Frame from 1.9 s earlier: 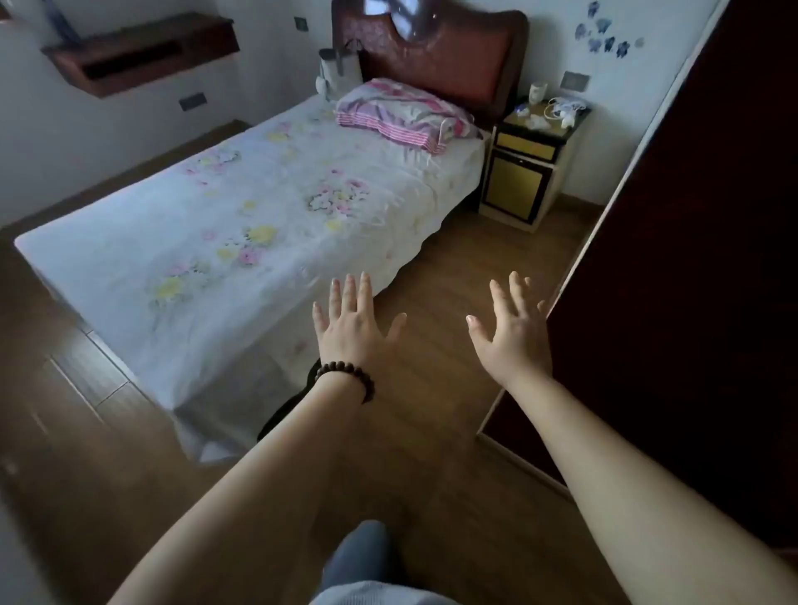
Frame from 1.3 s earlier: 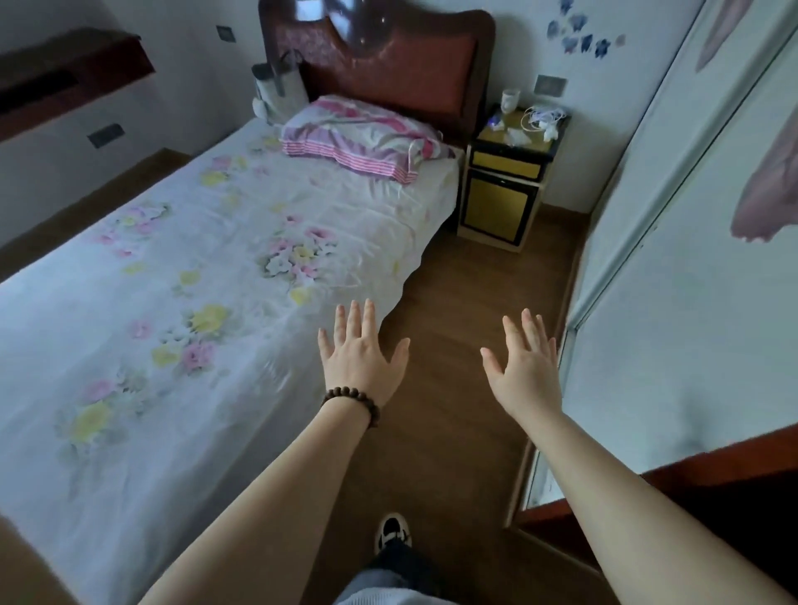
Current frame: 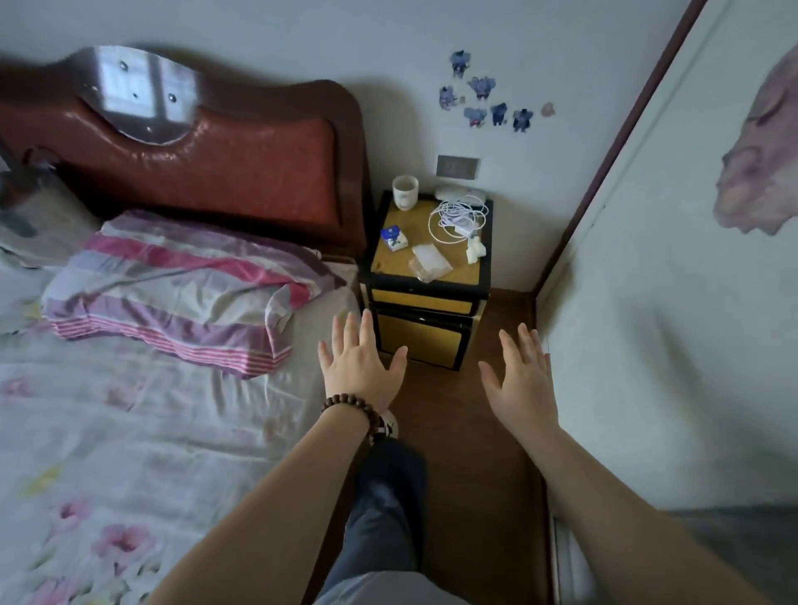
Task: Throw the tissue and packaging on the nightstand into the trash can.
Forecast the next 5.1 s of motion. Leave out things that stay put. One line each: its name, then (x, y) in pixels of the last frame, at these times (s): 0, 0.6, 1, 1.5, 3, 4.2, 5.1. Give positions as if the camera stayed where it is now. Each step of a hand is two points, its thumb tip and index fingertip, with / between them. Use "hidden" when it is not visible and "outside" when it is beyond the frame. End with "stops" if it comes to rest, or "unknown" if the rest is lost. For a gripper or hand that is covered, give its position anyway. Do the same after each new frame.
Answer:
clear plastic wrapper: (429, 262) (429, 262) (429, 262) (438, 257) (196, 435) hidden hidden
crumpled white tissue: (475, 250) (475, 250) (475, 250) (475, 250) (234, 336) hidden hidden
left hand: (400, 342)/(362, 304) (415, 226)/(395, 208) (449, 253)/(428, 228) (441, 262)/(432, 244) (214, 409)/(160, 443) unknown
right hand: (483, 362)/(503, 331) (469, 236)/(483, 221) (478, 248)/(490, 236) (465, 241)/(477, 226) (242, 345)/(227, 341) unknown

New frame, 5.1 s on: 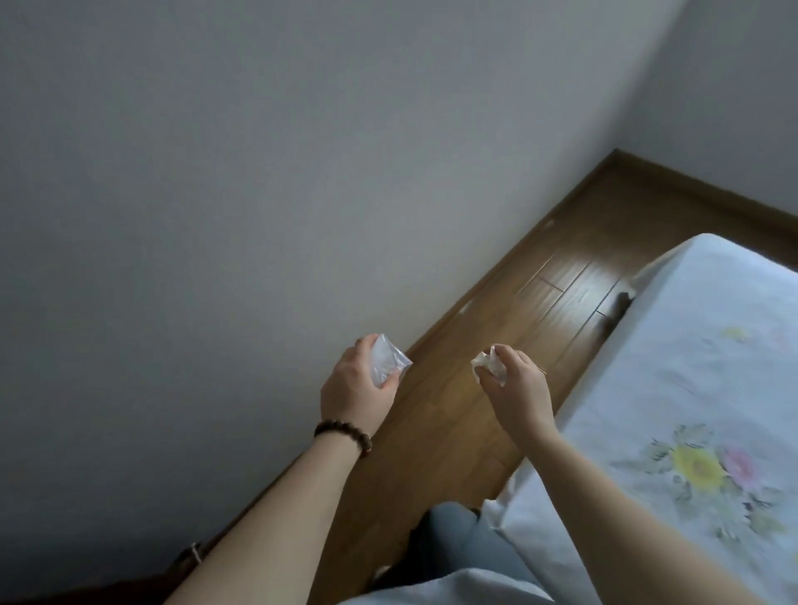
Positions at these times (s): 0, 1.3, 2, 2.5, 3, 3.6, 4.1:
clear plastic wrapper: (387, 359) (645, 148) outside outside outside outside outside
crumpled white tissue: (489, 364) (716, 132) outside outside outside outside outside
left hand: (397, 364)/(374, 333) (678, 92)/(676, 78) outside outside outside outside outside
right hand: (478, 368)/(487, 349) (714, 125)/(720, 125) outside outside outside outside outside

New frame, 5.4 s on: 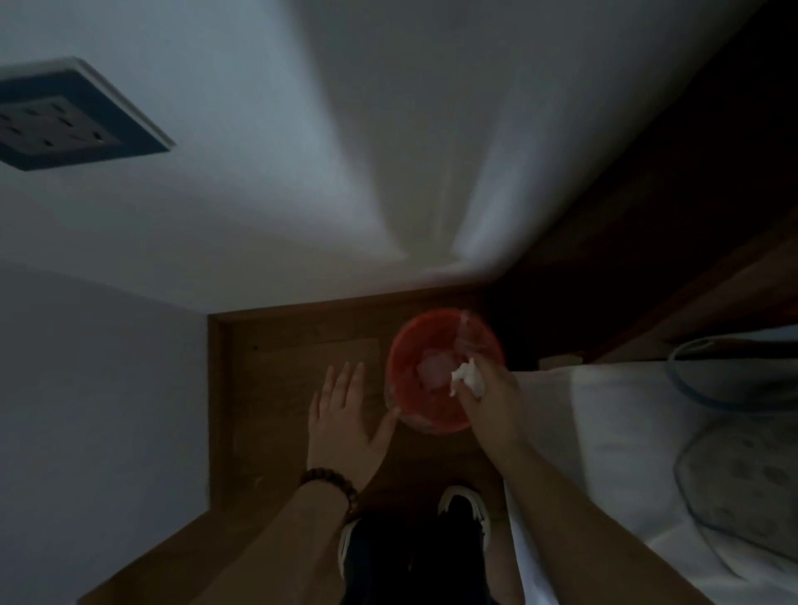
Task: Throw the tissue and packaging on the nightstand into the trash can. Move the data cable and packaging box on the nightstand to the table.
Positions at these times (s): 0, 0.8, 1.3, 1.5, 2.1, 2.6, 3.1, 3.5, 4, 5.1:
crumpled white tissue: (466, 378) outside hidden hidden hidden hidden hidden hidden hidden hidden
left hand: (395, 406)/(358, 359) outside/(430, 485) unknown
right hand: (452, 382)/(461, 364) outside unknown

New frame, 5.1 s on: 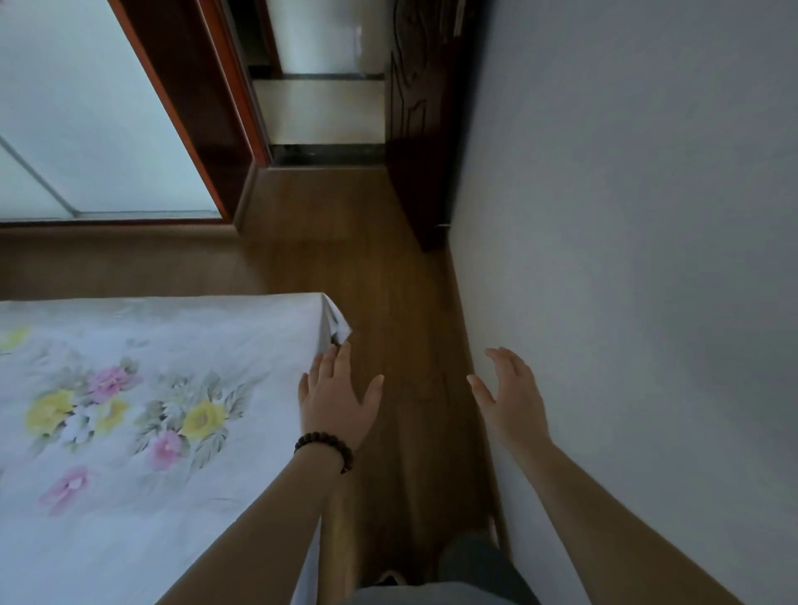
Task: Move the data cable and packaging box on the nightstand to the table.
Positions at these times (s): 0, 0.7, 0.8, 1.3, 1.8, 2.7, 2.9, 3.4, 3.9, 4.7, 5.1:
left hand: (377, 372)/(344, 342) (348, 174)/(318, 170) (338, 165)/(308, 161) (249, 133)/(220, 136) (129, 111)/(96, 121) outside outside outside outside outside outside
right hand: (471, 374)/(488, 349) (399, 164)/(402, 153) (385, 154)/(387, 144) (293, 123)/(290, 114) (165, 99)/(160, 96) outside outside outside outside outside outside

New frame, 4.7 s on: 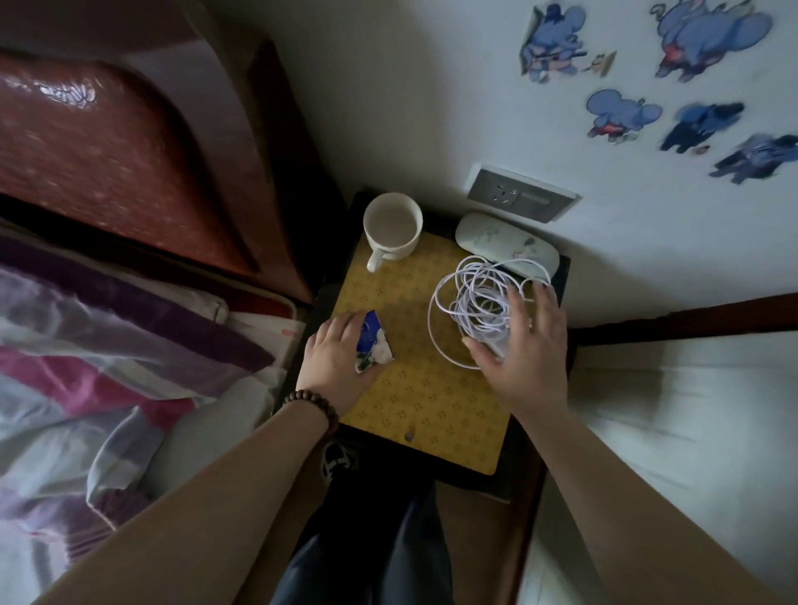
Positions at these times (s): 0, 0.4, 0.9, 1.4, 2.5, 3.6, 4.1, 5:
small blue and white box: (372, 342) (375, 340) (365, 351) (310, 344) outside hidden hidden hidden
coiled white data cable: (484, 307) (480, 311) (456, 331) (420, 326) outside hidden hidden hidden
left hand: (386, 357)/(362, 304) (392, 357)/(360, 303) (381, 367)/(349, 313) (329, 362)/(285, 301) unknown
right hand: (467, 333)/(511, 287) (428, 340)/(500, 276) (429, 360)/(465, 300) (412, 353)/(437, 300) outside unknown

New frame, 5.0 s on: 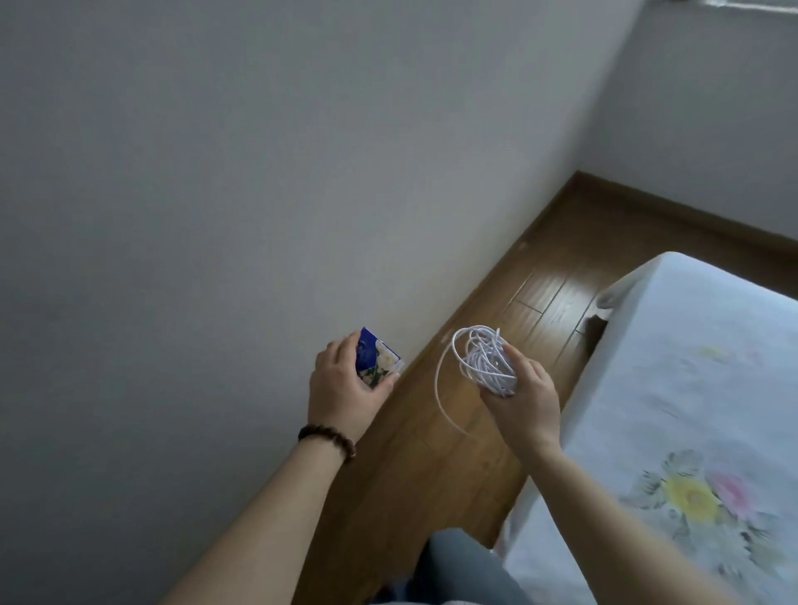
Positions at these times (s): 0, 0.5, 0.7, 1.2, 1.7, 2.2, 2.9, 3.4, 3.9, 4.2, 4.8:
small blue and white box: (377, 358) (534, 233) (584, 190) (631, 140) (694, 91) outside outside outside outside outside outside
coiled white data cable: (484, 362) (614, 261) (661, 226) (706, 159) (757, 105) outside outside outside outside outside outside
left hand: (398, 370)/(357, 332) (545, 245)/(526, 216) (594, 200)/(577, 174) (638, 147)/(628, 128) (698, 96)/(693, 80) outside outside outside outside outside outside
right hand: (477, 383)/(502, 342) (604, 269)/(632, 252) (652, 234)/(680, 217) (695, 163)/(724, 154) (744, 109)/(775, 101) outside outside outside outside outside outside

